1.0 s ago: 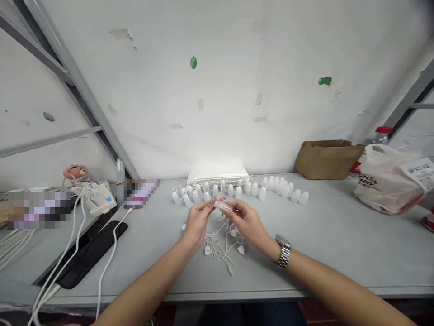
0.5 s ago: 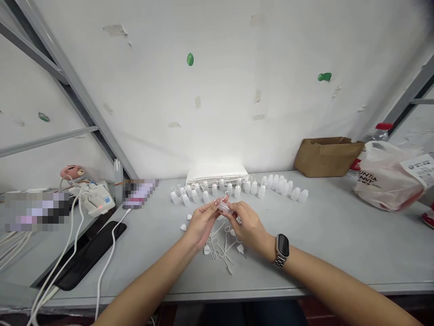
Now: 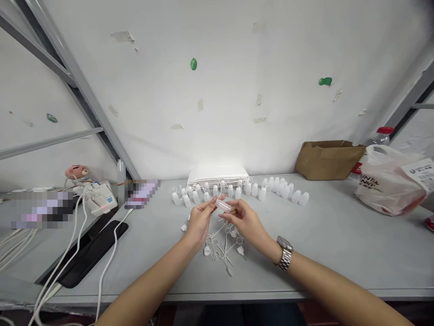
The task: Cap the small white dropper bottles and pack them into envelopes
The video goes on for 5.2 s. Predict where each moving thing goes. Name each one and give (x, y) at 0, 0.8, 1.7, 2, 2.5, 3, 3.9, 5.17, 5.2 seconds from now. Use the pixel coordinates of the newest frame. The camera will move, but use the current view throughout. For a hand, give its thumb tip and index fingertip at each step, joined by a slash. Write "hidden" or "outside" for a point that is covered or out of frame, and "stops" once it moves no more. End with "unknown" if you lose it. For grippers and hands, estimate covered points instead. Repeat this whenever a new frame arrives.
small translucent dropper bottle: (224, 206) (225, 203) (224, 209) (223, 212) (226, 205) (225, 209) (226, 210) (229, 198) (229, 198)
left hand: (218, 199)/(223, 200) (216, 196)/(222, 196) (217, 200)/(221, 199) (218, 200)/(222, 202) (217, 198)/(225, 199) (218, 201)/(224, 201) (220, 201)/(226, 201) (196, 211)/(197, 203) (192, 213)/(193, 205)
right hand: (222, 213)/(226, 208) (229, 203)/(230, 212) (223, 216)/(222, 209) (224, 219)/(223, 217) (231, 200)/(229, 216) (224, 210)/(224, 216) (225, 214)/(226, 217) (231, 203)/(230, 210) (232, 203)/(230, 210)

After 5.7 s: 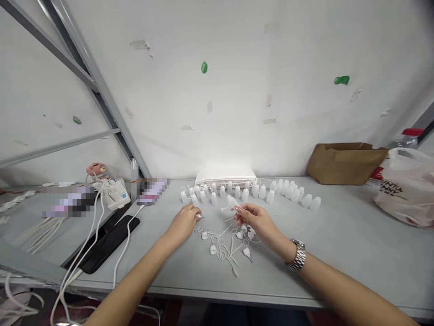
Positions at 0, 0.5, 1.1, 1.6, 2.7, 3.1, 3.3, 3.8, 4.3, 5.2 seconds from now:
small translucent dropper bottle: (233, 202) (238, 199) (232, 208) (230, 213) (233, 208) (233, 208) (233, 209) (232, 211) (234, 212) (229, 218)
white needle-tip cap: (199, 216) (224, 208) (223, 204) (223, 206) (226, 204) (225, 204) (224, 205) (225, 206) (227, 206) (221, 212)
thin white ring tether: (226, 207) (230, 203) (220, 216) (219, 219) (231, 198) (232, 199) (232, 199) (232, 201) (233, 198) (219, 203)
left hand: (198, 216)/(204, 215) (226, 210)/(226, 207) (224, 201)/(227, 197) (225, 200)/(227, 195) (225, 201)/(224, 200) (224, 201)/(224, 200) (225, 201)/(225, 201) (226, 203)/(224, 202) (225, 202)/(225, 202) (218, 194)/(220, 193)
right hand: (236, 207)/(234, 214) (241, 203)/(239, 211) (233, 211)/(235, 218) (229, 216)/(233, 222) (234, 211)/(234, 216) (231, 213)/(235, 212) (237, 204)/(238, 224) (234, 209)/(238, 222) (231, 213)/(233, 217) (232, 216)/(227, 227)

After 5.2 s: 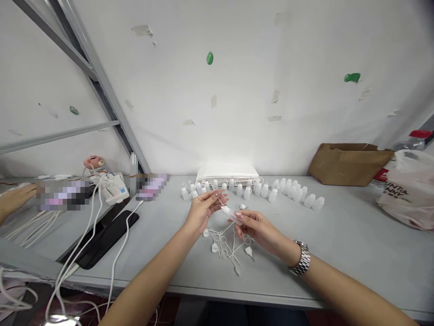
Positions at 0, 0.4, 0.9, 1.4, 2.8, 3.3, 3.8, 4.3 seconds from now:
small translucent dropper bottle: (233, 216) (235, 207) (236, 207) (236, 208) (236, 208) (236, 211) (238, 202) (254, 195)
white needle-tip cap: (226, 210) (229, 202) (229, 202) (230, 203) (230, 203) (231, 206) (235, 199) (254, 191)
left hand: (220, 191)/(222, 190) (218, 188)/(223, 189) (220, 190)/(226, 191) (223, 192)/(227, 191) (225, 194)/(230, 197) (228, 199)/(231, 199) (222, 191)/(230, 193) (226, 196)/(229, 195)
right hand: (236, 214)/(230, 225) (239, 206)/(234, 215) (239, 207)/(235, 217) (237, 207)/(238, 218) (239, 206)/(239, 217) (237, 209)/(240, 221) (237, 209)/(240, 210) (253, 201)/(254, 201)

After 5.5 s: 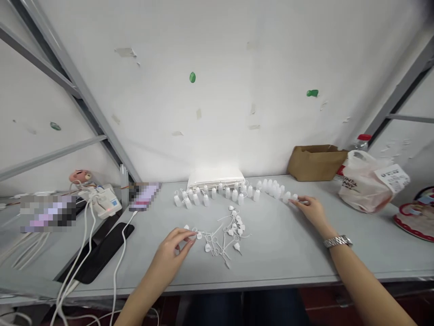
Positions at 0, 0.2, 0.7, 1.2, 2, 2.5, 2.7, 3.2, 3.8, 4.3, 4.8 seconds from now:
small translucent dropper bottle: (293, 199) (298, 199) (267, 201) (228, 219) (224, 228) (230, 226) (229, 226) (223, 223) (223, 220) (225, 218) (225, 217)
thin white ring tether: hidden hidden hidden hidden hidden (211, 230) (215, 236) (216, 219) (217, 218) stops
left hand: (193, 239)/(198, 236) (199, 236)/(206, 232) (203, 235)/(208, 240) (204, 237)/(210, 238) (208, 244)/(212, 238) (212, 230)/(213, 225) (216, 237)/(216, 234) (217, 215)/(215, 218) (217, 221)/(218, 225) (217, 222)/(217, 220) (220, 219)/(222, 220)
right hand: (290, 200)/(294, 201) (295, 197)/(301, 201) (268, 208)/(268, 209) (231, 226)/(229, 225) (226, 236)/(224, 233) (232, 235)/(230, 231) (232, 235)/(231, 231) (225, 233)/(223, 228) (224, 231)/(223, 229) (227, 229)/(223, 224) (230, 230)/(222, 221)

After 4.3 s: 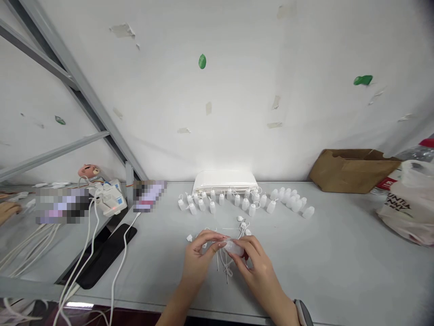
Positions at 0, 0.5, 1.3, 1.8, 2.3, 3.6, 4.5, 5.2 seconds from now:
thin white ring tether: (224, 239) (226, 240) (217, 237) (211, 236) (214, 234) (210, 228) stops
left hand: (224, 242)/(224, 240) (227, 239)/(229, 238) (221, 241)/(217, 241) (221, 245)/(221, 242) (223, 239)/(226, 237) (220, 238)/(225, 238) (219, 232)/(227, 234) (219, 236)/(225, 237)
right hand: (234, 252)/(230, 244) (238, 254)/(230, 242) (233, 252)/(230, 243) (239, 255)/(232, 242) (232, 256)/(227, 243) (228, 247)/(224, 249) (233, 240)/(226, 256) (228, 248)/(224, 248)

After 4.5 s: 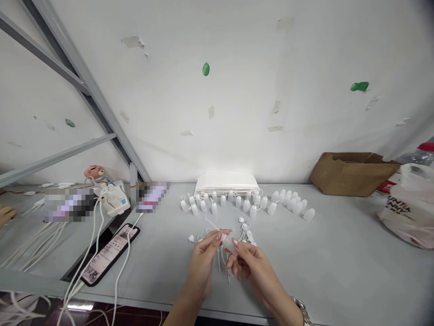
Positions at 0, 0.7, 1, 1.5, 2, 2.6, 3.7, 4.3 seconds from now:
small translucent dropper bottle: (230, 244) (229, 246) (228, 250) (222, 256) (217, 254) (216, 248) (215, 245) (218, 243)
white needle-tip cap: (191, 238) (191, 238) (191, 238) (191, 238) (191, 238) (191, 238) (189, 239) (174, 232)
thin white ring tether: (213, 225) (212, 226) (211, 229) (201, 244) (199, 241) (197, 229) (200, 226) (201, 227)
left hand: (221, 232)/(229, 233) (221, 236)/(227, 237) (220, 238)/(227, 240) (214, 243)/(220, 243) (211, 242)/(218, 241) (205, 234)/(214, 233) (185, 240)/(194, 240) (174, 235)/(180, 224)
right hand: (235, 239)/(228, 255) (229, 246)/(226, 247) (225, 250)/(224, 256) (222, 250)/(221, 261) (220, 254)/(222, 264) (221, 245)/(214, 252) (217, 248)/(215, 256) (218, 249)/(218, 250)

